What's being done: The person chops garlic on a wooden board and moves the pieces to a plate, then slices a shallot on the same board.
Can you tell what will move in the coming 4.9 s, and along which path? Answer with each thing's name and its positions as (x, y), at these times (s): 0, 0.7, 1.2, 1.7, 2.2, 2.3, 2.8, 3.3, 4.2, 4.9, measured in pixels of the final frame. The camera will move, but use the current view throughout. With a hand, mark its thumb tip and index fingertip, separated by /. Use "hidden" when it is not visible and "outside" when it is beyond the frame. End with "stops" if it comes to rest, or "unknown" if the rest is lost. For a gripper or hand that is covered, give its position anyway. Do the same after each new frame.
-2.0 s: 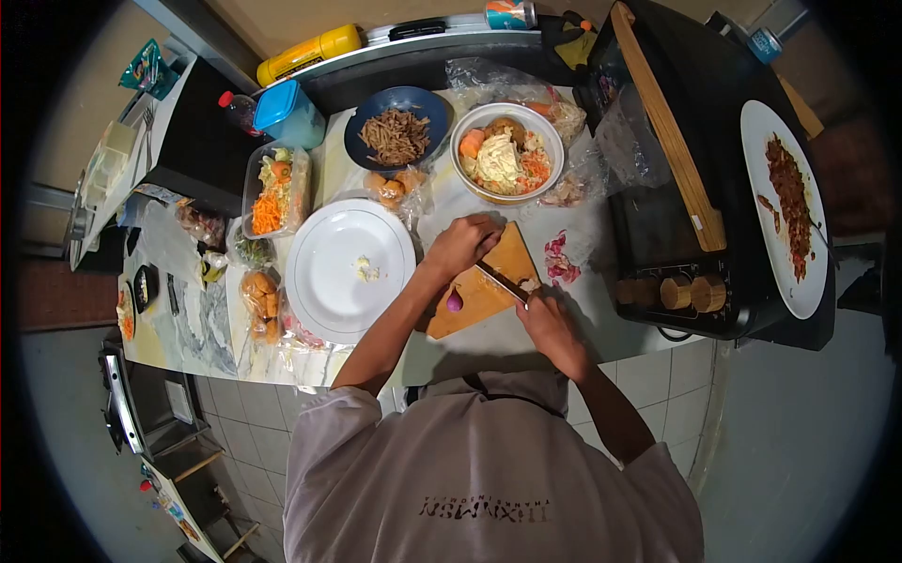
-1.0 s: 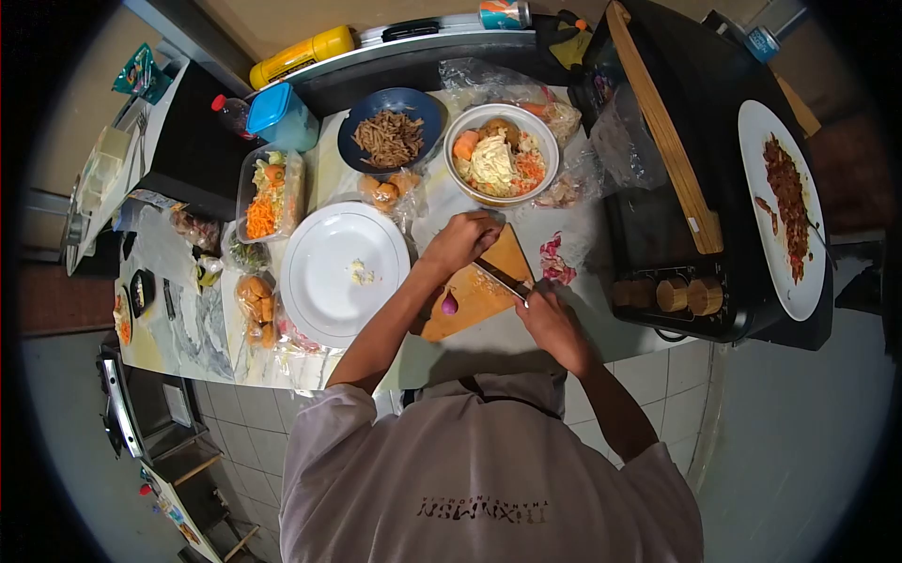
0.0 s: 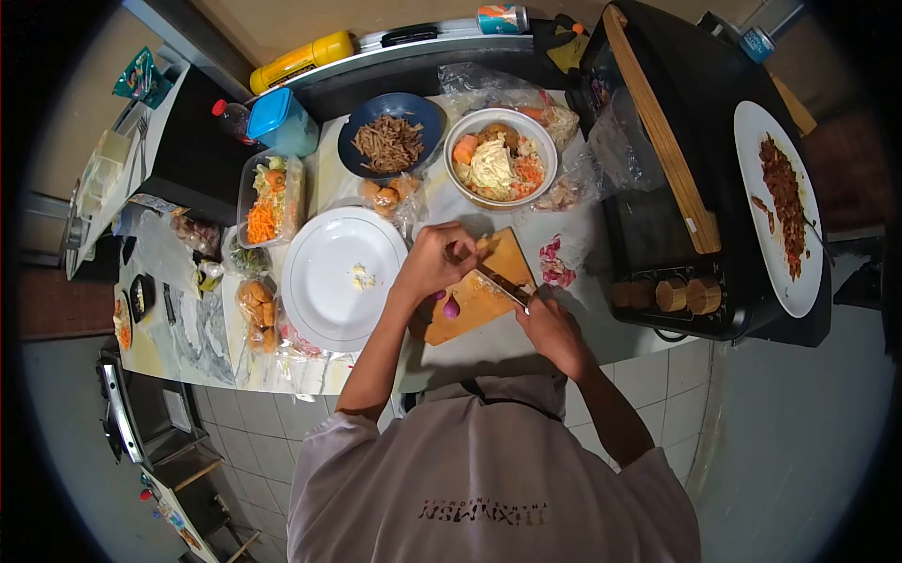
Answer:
kitchen knife: (505, 286) (497, 285) (502, 290) (500, 293) (499, 290) (500, 293) (499, 293) (497, 294) (494, 296) (491, 297)
left hand: (475, 252)/(477, 241) (473, 232)/(468, 231) (486, 244)/(478, 240) (486, 243)/(479, 239) (483, 248)/(476, 240) (484, 247)/(477, 242) (483, 242)/(474, 239) (482, 246)/(475, 244) (474, 254)/(467, 250) (477, 251)/(467, 250)
right hand: (518, 303)/(528, 309) (516, 308)/(526, 317) (516, 310)/(526, 318) (515, 316)/(524, 320) (512, 314)/(525, 322) (514, 311)/(524, 319) (514, 314)/(525, 321) (511, 315)/(521, 323) stops

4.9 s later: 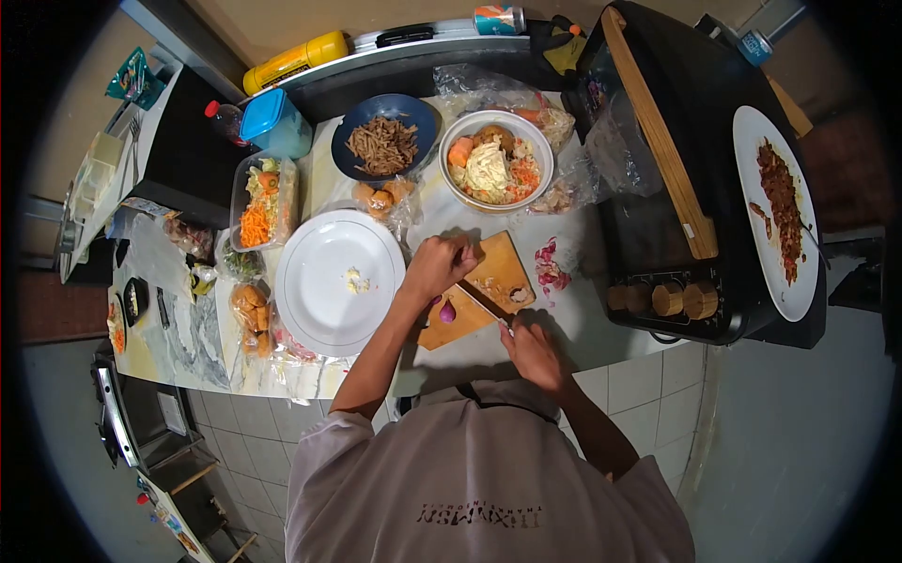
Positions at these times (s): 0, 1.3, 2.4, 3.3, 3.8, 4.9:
kitchen knife: (486, 301) (517, 279) (503, 289) (500, 289) (498, 291) (493, 285)
left hand: (473, 255)/(462, 254) (499, 237)/(491, 235) (488, 247)/(482, 245) (488, 246)/(480, 243) (488, 244)/(479, 240) (483, 240)/(475, 237)
right hand: (503, 324)/(515, 326) (531, 299)/(546, 305) (515, 314)/(528, 323) (509, 315)/(521, 328) (509, 314)/(522, 322) (501, 308)/(515, 317)

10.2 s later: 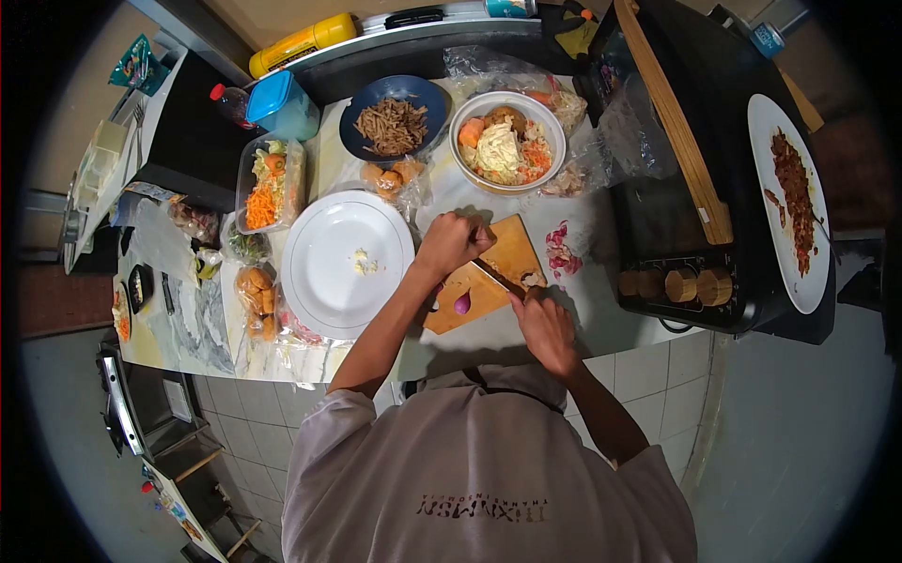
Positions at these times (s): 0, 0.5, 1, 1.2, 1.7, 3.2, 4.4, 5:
right hand: (512, 294)/(529, 305) (517, 286)/(537, 304) (515, 286)/(533, 301) (516, 288)/(536, 301) (519, 285)/(536, 303) (517, 293)/(538, 303) (521, 276)/(548, 277) (518, 280)/(542, 286)

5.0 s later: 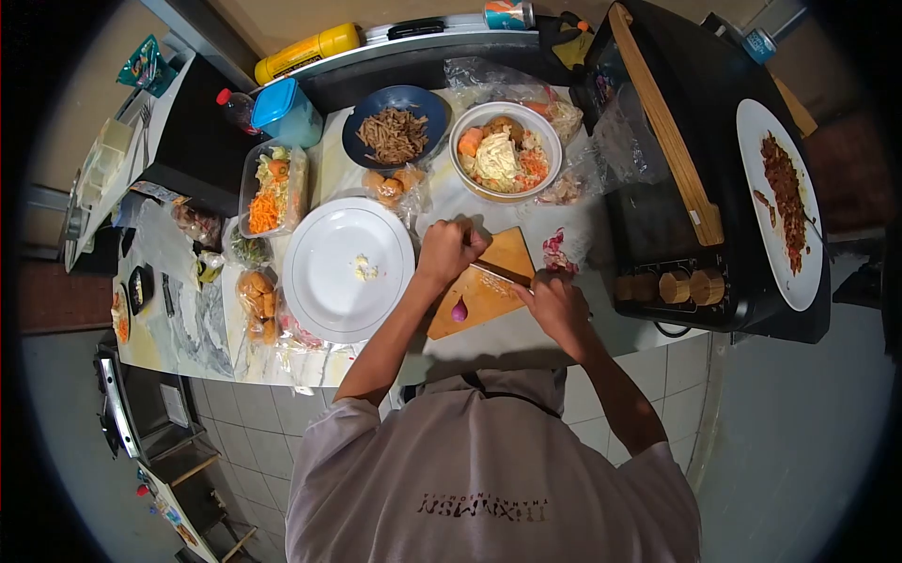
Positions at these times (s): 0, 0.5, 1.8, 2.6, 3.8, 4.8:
kitchen knife: (503, 273) (506, 247) (501, 286) (502, 281) (504, 287) (503, 279)
left hand: (479, 235)/(471, 237) (481, 207)/(475, 206) (479, 247)/(472, 249) (478, 242)/(472, 242) stops
right hand: (516, 286)/(539, 292) (521, 256)/(544, 263) (515, 299)/(536, 309) (515, 297)/(539, 305) stops

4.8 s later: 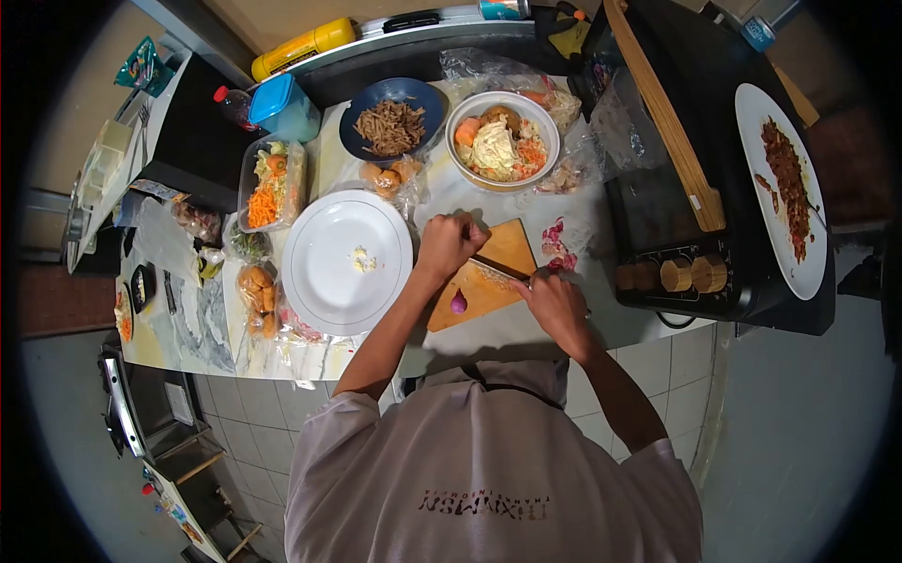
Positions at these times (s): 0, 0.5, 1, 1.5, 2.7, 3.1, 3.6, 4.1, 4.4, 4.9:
left hand: (478, 230)/(468, 228) (483, 228)/(475, 228) (481, 223)/(472, 223) (491, 232)/(481, 229) (490, 235)/(482, 231) (491, 235)/(482, 231) (488, 230)/(481, 229) (493, 229)/(484, 229) (470, 208)/(464, 218) (457, 251)/(467, 214)
right hand: (514, 281)/(536, 291) (518, 281)/(540, 288) (518, 289)/(538, 303) (517, 291)/(535, 305) (515, 287)/(538, 297) (516, 291)/(536, 307) (512, 288)/(536, 299) (514, 292)/(534, 303) (535, 298)/(544, 313) (524, 318)/(529, 317)

